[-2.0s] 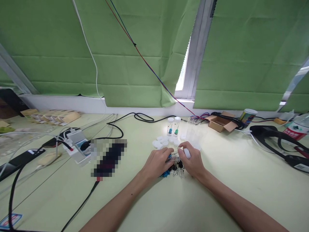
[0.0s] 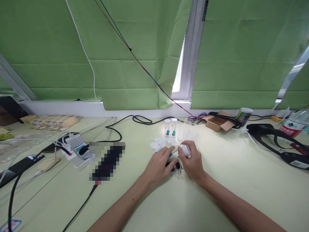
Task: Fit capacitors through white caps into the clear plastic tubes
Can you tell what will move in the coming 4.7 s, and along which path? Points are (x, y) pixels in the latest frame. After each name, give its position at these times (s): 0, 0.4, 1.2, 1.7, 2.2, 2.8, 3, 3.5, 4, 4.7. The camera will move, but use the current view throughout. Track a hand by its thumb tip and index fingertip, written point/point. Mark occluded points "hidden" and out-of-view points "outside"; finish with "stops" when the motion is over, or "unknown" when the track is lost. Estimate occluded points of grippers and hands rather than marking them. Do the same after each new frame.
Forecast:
clear plastic tube with blue component: (176, 153) (169, 145) (152, 123) (159, 126) stops
white tube cap: (186, 150) (176, 139) (152, 116) (159, 121) stops
left hand: (176, 160)/(176, 150) (170, 150)/(169, 142) (160, 125)/(156, 124) (164, 132)/(161, 129) (162, 136)/(157, 130) (165, 144)/(166, 144) (166, 145)/(167, 147) (162, 142)/(165, 139) (165, 157)/(167, 160) (164, 159)/(165, 162)
right hand: (179, 148)/(182, 146) (181, 148)/(181, 140) (175, 154)/(174, 160) (175, 154)/(178, 163) (174, 155)/(178, 163) (173, 156)/(177, 164) (172, 156)/(177, 164) (176, 151)/(175, 155) (177, 152)/(173, 150) (172, 158)/(168, 158)

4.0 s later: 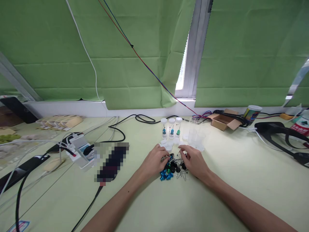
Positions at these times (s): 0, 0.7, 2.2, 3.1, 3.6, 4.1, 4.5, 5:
left hand: (169, 157)/(171, 160) (169, 158)/(170, 161) (170, 159)/(169, 161) (169, 160)/(168, 161) (169, 160)/(168, 162) (169, 161)/(167, 163) (166, 162)/(168, 161) (165, 161)/(169, 160)
right hand: (182, 152)/(178, 149) (177, 158)/(172, 158) (177, 158)/(172, 159) stops

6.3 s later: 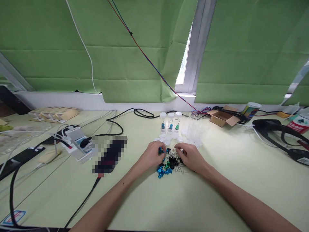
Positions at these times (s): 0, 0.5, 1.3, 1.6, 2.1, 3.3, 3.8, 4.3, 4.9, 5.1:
small blue component: (161, 150) (159, 150) (163, 151) (164, 150) (164, 145) (178, 145) (178, 145) (178, 145) (176, 147) (174, 148)
left hand: (162, 154)/(166, 153) (165, 149)/(166, 152) (167, 153)/(168, 152) (166, 150)/(167, 151) (166, 147)/(167, 146) (162, 143)/(164, 139) (161, 143)/(163, 140) (162, 144)/(163, 142) (172, 150)/(174, 145) (174, 151)/(176, 148)

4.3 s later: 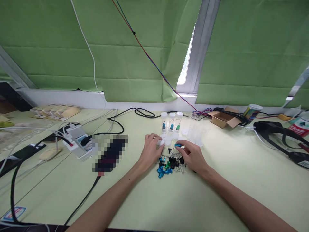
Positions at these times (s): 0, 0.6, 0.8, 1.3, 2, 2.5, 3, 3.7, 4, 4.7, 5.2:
small blue component: (178, 146) (177, 147) (175, 148) (171, 149) (163, 143) (162, 144) (161, 141) (161, 142) (160, 141) (159, 139) (160, 138)
left hand: (163, 144)/(164, 142) (173, 150)/(174, 145) (175, 152)/(177, 149) (172, 150)/(174, 150) (166, 144)/(165, 146) (165, 144)/(164, 145) (164, 142)/(162, 144) (162, 144)/(163, 144) (162, 143)/(163, 141) (162, 140)/(164, 139) (163, 140)/(164, 140)
right hand: (178, 147)/(176, 146) (177, 149)/(178, 148) (176, 151)/(177, 148) (177, 148)/(176, 145) (164, 136)/(164, 143) (164, 140)/(162, 143) (165, 135)/(167, 142) (169, 145)/(168, 148) (171, 147)/(169, 151) (170, 149)/(171, 152) (173, 155)/(170, 159)

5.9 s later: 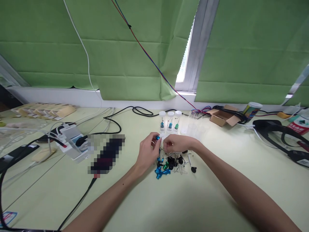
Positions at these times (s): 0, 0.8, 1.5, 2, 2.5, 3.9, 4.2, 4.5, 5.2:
small blue component: (157, 137) (158, 137) (157, 139) (159, 141) stops
thin metal pin: hidden (164, 143) (162, 141) (162, 142) (163, 140) (165, 139) (163, 136) stops
left hand: (161, 139)/(161, 138) (161, 139)/(161, 139) (159, 140)/(162, 138) (159, 142)/(164, 139) (159, 143)/(166, 141) (163, 144)/(167, 142) (163, 143)/(165, 141) (162, 142)/(164, 140) (163, 143)/(164, 143)
right hand: (169, 151)/(168, 153) (169, 146)/(169, 148) (165, 144)/(167, 146) (165, 145)/(167, 147) (164, 144)/(168, 146) (162, 137)/(168, 144) (162, 126)/(166, 139) (163, 125)/(166, 135) (163, 126)/(167, 137)

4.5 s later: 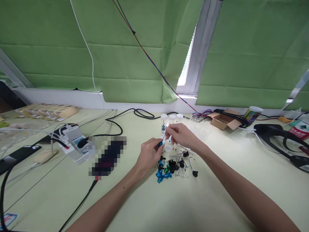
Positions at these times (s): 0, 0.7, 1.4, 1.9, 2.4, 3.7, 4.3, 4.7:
right hand: (165, 128)/(168, 138) (165, 129)/(169, 140) (164, 129)/(168, 139) (165, 127)/(169, 138) (168, 133)/(168, 137) (177, 157)/(174, 161) (173, 158)/(171, 163) (172, 162)/(171, 164)

